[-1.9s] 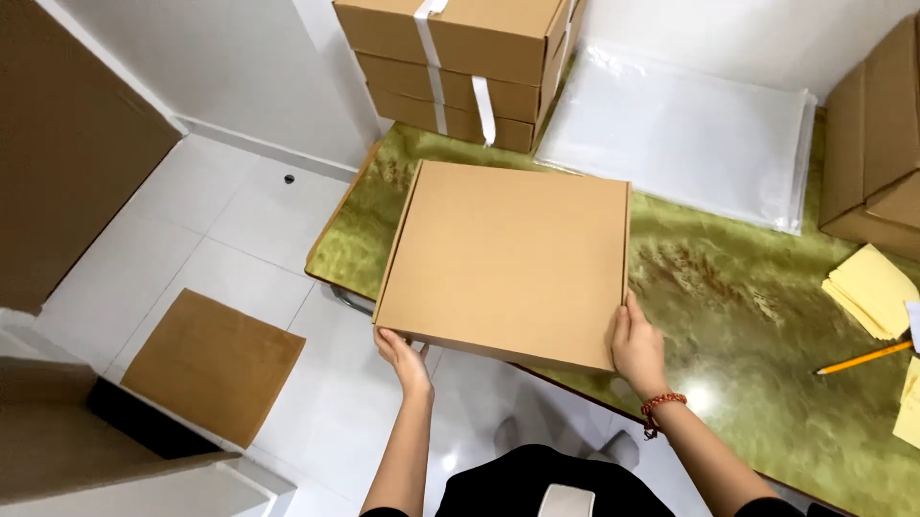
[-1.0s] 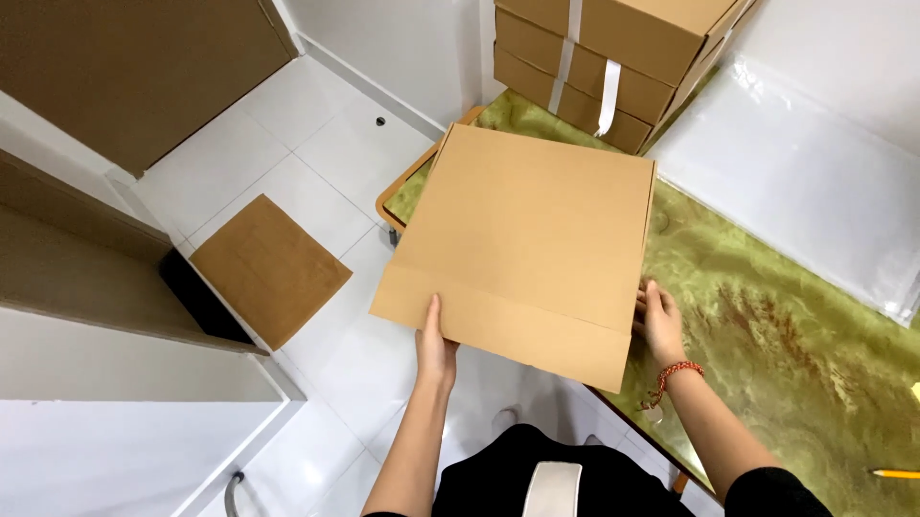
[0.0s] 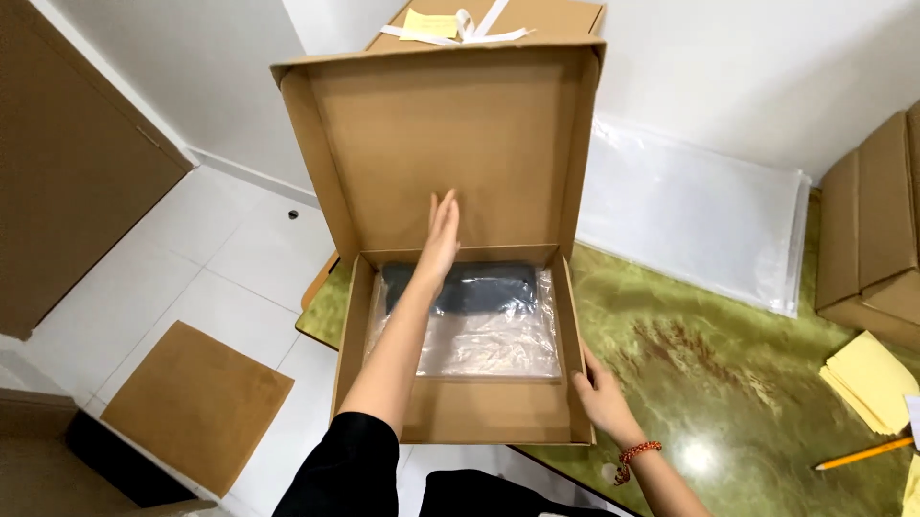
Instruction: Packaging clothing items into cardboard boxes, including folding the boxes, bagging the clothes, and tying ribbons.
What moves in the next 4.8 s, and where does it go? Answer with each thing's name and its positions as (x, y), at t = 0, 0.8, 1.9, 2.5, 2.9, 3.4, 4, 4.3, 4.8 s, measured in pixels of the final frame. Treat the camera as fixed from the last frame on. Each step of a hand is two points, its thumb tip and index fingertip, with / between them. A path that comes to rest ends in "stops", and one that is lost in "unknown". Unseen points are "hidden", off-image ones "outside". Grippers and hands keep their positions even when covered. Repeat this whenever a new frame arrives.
clear plastic zip bag: (471, 323) (468, 328) (491, 358) (492, 425) (457, 434) (489, 492) (532, 480) (541, 478) (518, 476)
dark gray printed T-shirt: (467, 289) (461, 300) (485, 383) (507, 455) (469, 442) (505, 474) (506, 499) outside outside
left hand: (448, 202)/(450, 187) (405, 358)/(384, 336) (327, 325)/(340, 280) (291, 484)/(300, 434) outside/(683, 465) (715, 514)/(704, 512) outside outside outside
right hand: (577, 372)/(573, 332) (538, 388)/(537, 325) (640, 303)/(608, 274) (727, 446)/(653, 401) (679, 467)/(646, 455) (695, 488)/(684, 485) (731, 436)/(718, 446) (742, 392)/(737, 410) (735, 398)/(721, 420)

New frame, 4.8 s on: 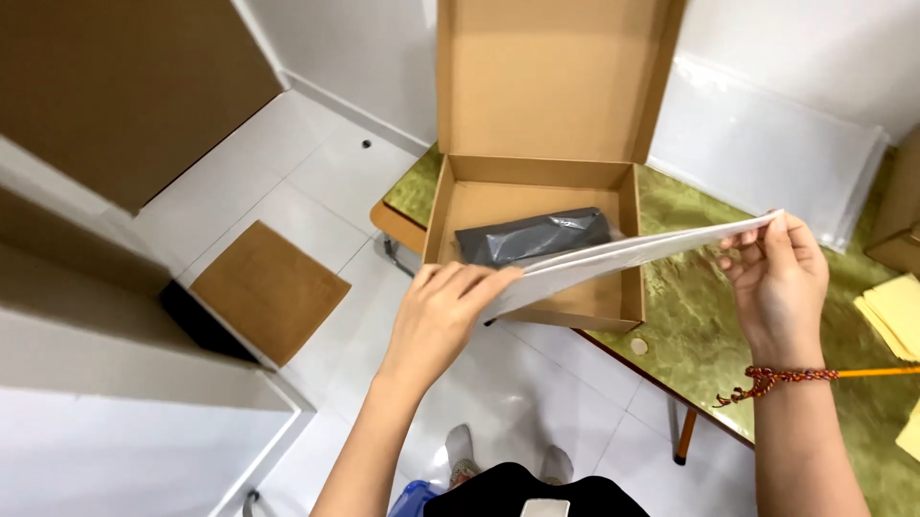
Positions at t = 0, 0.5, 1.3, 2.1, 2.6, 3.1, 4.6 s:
clear plastic zip bag: (582, 261) (598, 259) (585, 266) (580, 319) (581, 362) (595, 324) (546, 210)
dark gray printed T-shirt: (532, 238) (524, 224) (520, 222) (483, 222) (497, 213) (500, 179) (463, 78)
left hand: (457, 293)/(514, 274) (530, 299)/(538, 291) (548, 272)/(559, 285) (481, 323)/(535, 292) (446, 236)/(468, 216) (439, 192)/(455, 183) (395, 144)/(399, 154)
right hand: (773, 217)/(758, 232) (770, 220)/(760, 223) (628, 297)/(631, 288) (565, 309)/(565, 309) (581, 231)/(594, 249) (550, 191)/(574, 224) (535, 121)/(538, 128)

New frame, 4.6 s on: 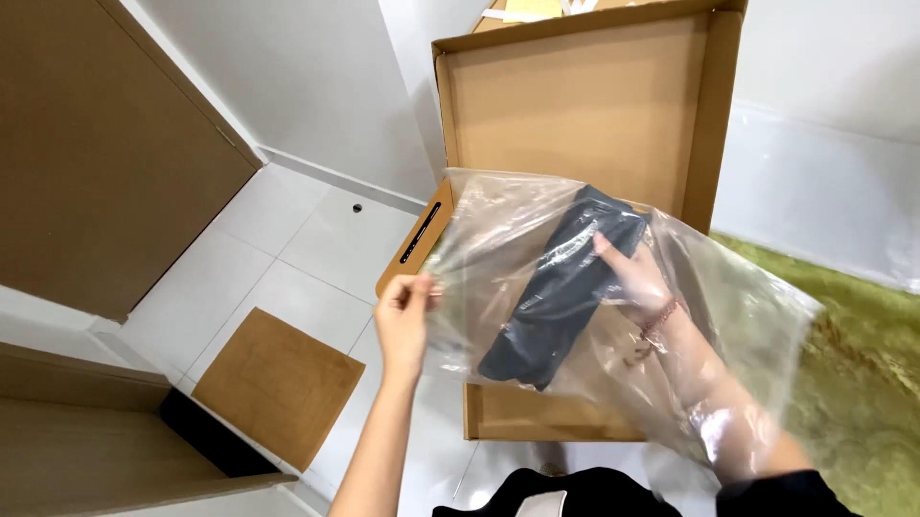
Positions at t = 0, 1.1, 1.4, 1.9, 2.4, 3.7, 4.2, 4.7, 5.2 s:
clear plastic zip bag: (604, 309) (542, 307) (514, 318) (514, 318) (514, 318) hidden hidden hidden hidden
dark gray printed T-shirt: (565, 287) outside outside hidden hidden hidden hidden hidden hidden
left hand: (424, 274)/(430, 284) (476, 331)/(452, 288) (714, 455)/(741, 413) outside outside unknown
right hand: (590, 228)/(590, 231) outside outside outside unknown

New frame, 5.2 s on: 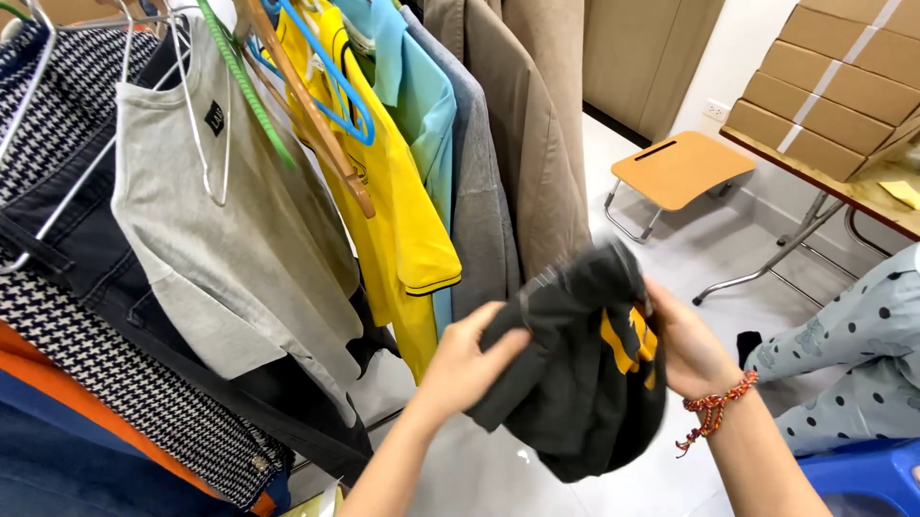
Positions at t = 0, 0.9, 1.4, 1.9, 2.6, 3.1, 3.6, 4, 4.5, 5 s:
dark gray printed T-shirt: (575, 366) (558, 386) (565, 350) (486, 379) (394, 372) (315, 353) (324, 346) (335, 339) (344, 334) (402, 359)
blue plastic hanger: (323, 79) (323, 79) (323, 79) (323, 79) (323, 79) (323, 79) (323, 79) (296, 53) (304, 38) (499, 178)
left hand: (526, 335)/(531, 312) (450, 294)/(471, 300) (516, 322)/(517, 320) (412, 268)/(415, 262) (338, 305)/(324, 302) (299, 250)/(299, 254) (288, 259)/(287, 278) (293, 249)/(291, 274) (320, 248)/(316, 268) (398, 256)/(393, 269)
right hand: (639, 281)/(604, 276) (587, 272)/(580, 279) (587, 258)/(565, 273) (519, 299)/(518, 282) (400, 273)/(366, 279) (124, 43)/(178, 4) (156, 33)/(157, 1) (275, 16)/outside outside (516, 85)/(496, 80)

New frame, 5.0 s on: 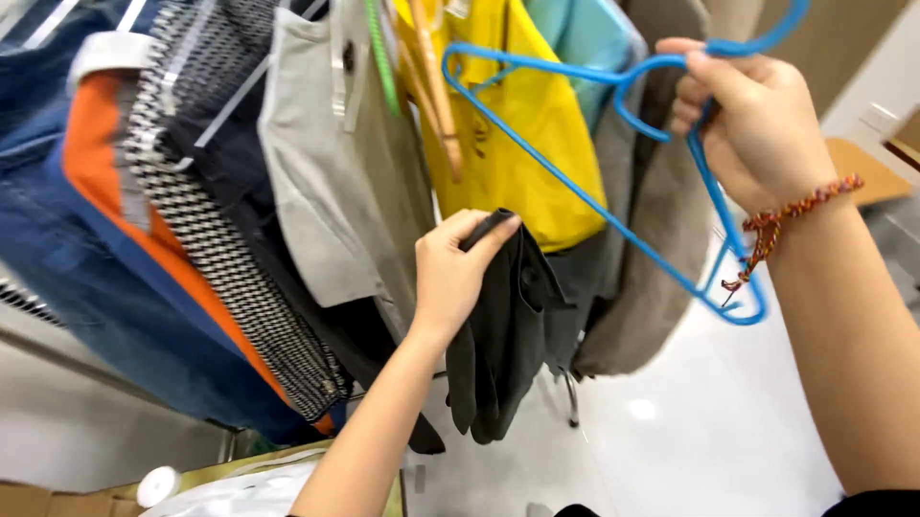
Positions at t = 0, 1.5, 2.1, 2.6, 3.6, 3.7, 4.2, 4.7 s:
dark gray printed T-shirt: (500, 327) (549, 368) (620, 386) (649, 404) (612, 387) (591, 385) (585, 387) (627, 373)
blue plastic hanger: (640, 158) (592, 282) (735, 295) (764, 315) (575, 280) (541, 270) (555, 279) (550, 217)
left hand: (514, 224)/(505, 237) (520, 258)/(531, 265) (492, 297)/(498, 288) (496, 301)/(486, 323) (493, 278)/(492, 271) (465, 267)/(465, 261) (474, 261)/(473, 250) (478, 214)/(479, 178)
right hand: (690, 53)/(662, 46) (674, 253)/(673, 281) (811, 226)/(822, 271) (874, 245)/(856, 276) (737, 350)/(754, 331) (755, 363)/(789, 373) (755, 383)/(693, 364) (725, 344)/(654, 299)

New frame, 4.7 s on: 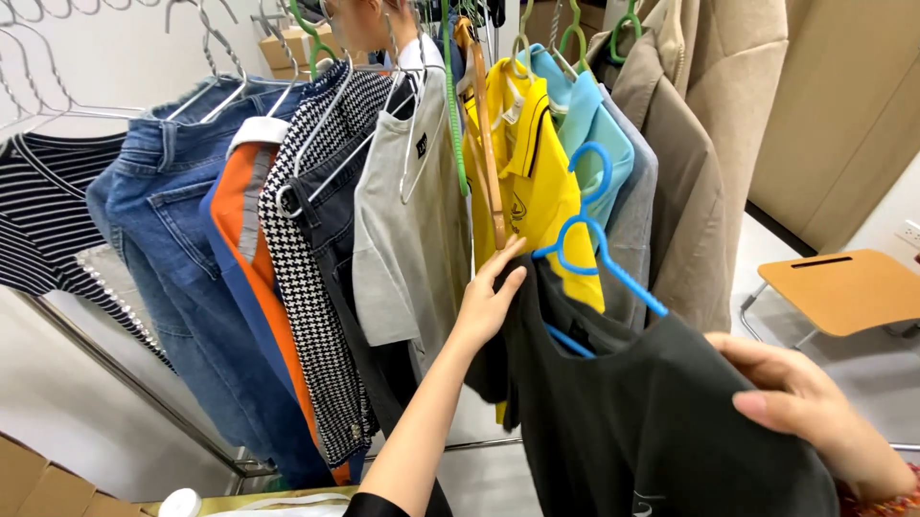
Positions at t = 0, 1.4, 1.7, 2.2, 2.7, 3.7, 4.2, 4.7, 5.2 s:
dark gray printed T-shirt: (647, 424) (520, 239) (515, 266) (515, 266) hidden hidden hidden hidden hidden
blue plastic hanger: (582, 280) (508, 70) (508, 70) hidden hidden hidden hidden hidden hidden
left hand: (521, 270)/(523, 241) (508, 332)/(518, 319) (524, 391)/(536, 384) (462, 512)/(452, 480) outside unknown
right hand: (733, 395)/(672, 356) (524, 250)/(527, 250) (518, 388)/(521, 383) (435, 503)/(433, 455) outside outside outside outside outside

